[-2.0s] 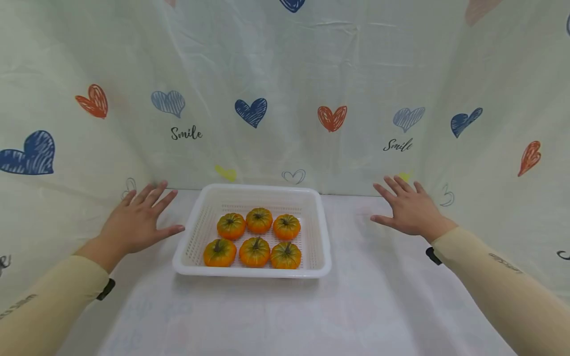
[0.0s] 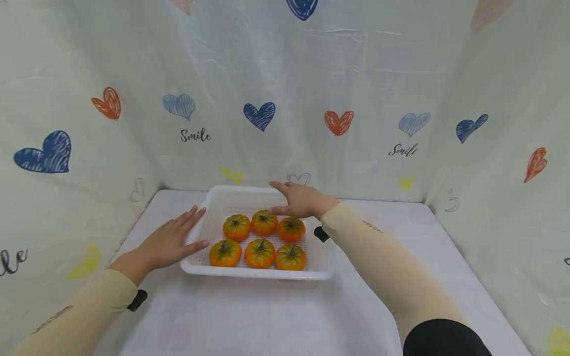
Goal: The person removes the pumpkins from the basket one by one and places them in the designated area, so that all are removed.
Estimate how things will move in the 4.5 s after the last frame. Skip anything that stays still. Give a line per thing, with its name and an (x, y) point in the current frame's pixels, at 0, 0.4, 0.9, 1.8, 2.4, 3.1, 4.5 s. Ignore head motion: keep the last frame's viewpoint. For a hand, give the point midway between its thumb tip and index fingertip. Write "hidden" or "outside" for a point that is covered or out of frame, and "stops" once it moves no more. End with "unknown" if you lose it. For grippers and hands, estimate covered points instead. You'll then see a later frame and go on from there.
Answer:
small orange pumpkin: (264, 222) (264, 222) (264, 222) (262, 225) (264, 222) (275, 205) (355, 204)
right hand: (266, 200) (262, 211) (262, 219) (257, 227) (260, 223) (269, 207) (350, 203)

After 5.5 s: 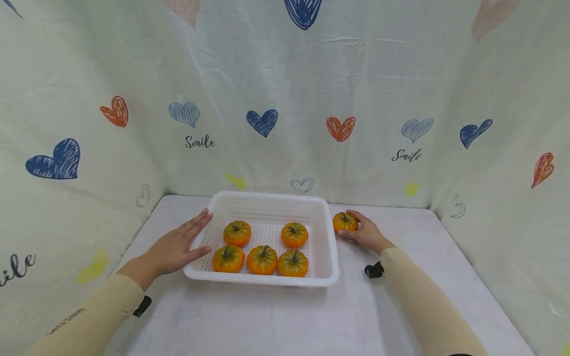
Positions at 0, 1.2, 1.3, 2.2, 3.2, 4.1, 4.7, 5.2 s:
right hand: (342, 223) (342, 224) (342, 223) (343, 224) (366, 193) (291, 177) (259, 189) (242, 206)

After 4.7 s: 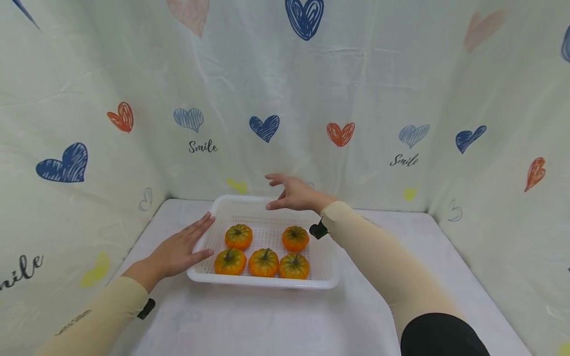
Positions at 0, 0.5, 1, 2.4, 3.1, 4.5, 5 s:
small orange pumpkin: (239, 236) (239, 236) (239, 236) (239, 237) (249, 224) (321, 199) (348, 200)
right hand: (262, 192) (244, 209) (237, 225) (233, 239) (243, 225) (318, 198) (345, 199)

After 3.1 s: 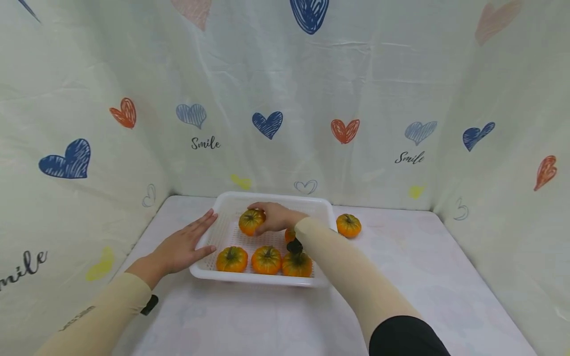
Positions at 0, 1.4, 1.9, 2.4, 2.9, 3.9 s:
small orange pumpkin: (252, 222) (325, 197) (352, 199) (369, 205) (377, 213) (377, 225)
right hand: (246, 223) (322, 196) (349, 198) (367, 204) (376, 211) (376, 223)

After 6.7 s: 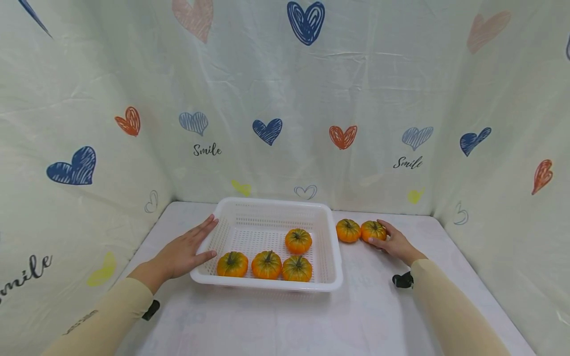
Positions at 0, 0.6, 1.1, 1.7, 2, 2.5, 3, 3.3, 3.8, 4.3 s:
small orange pumpkin: (298, 241) (298, 241) (298, 241) (298, 241) (298, 241) (298, 241) (298, 241) (298, 241) (298, 241) (277, 241)

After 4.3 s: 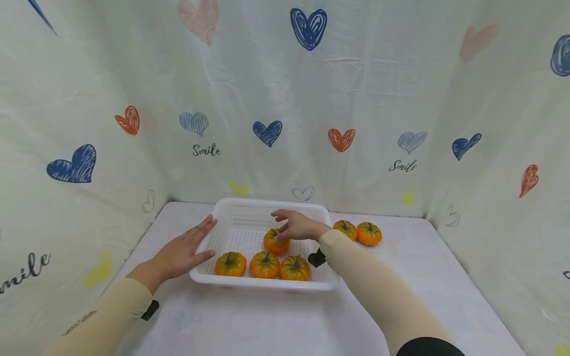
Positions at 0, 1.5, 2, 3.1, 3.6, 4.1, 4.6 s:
small orange pumpkin: (276, 241) (272, 239) (274, 233) (295, 213) (321, 205) (351, 206) (373, 211)
right hand: (269, 229) (266, 241) (268, 234) (290, 213) (318, 206) (349, 206) (372, 210)

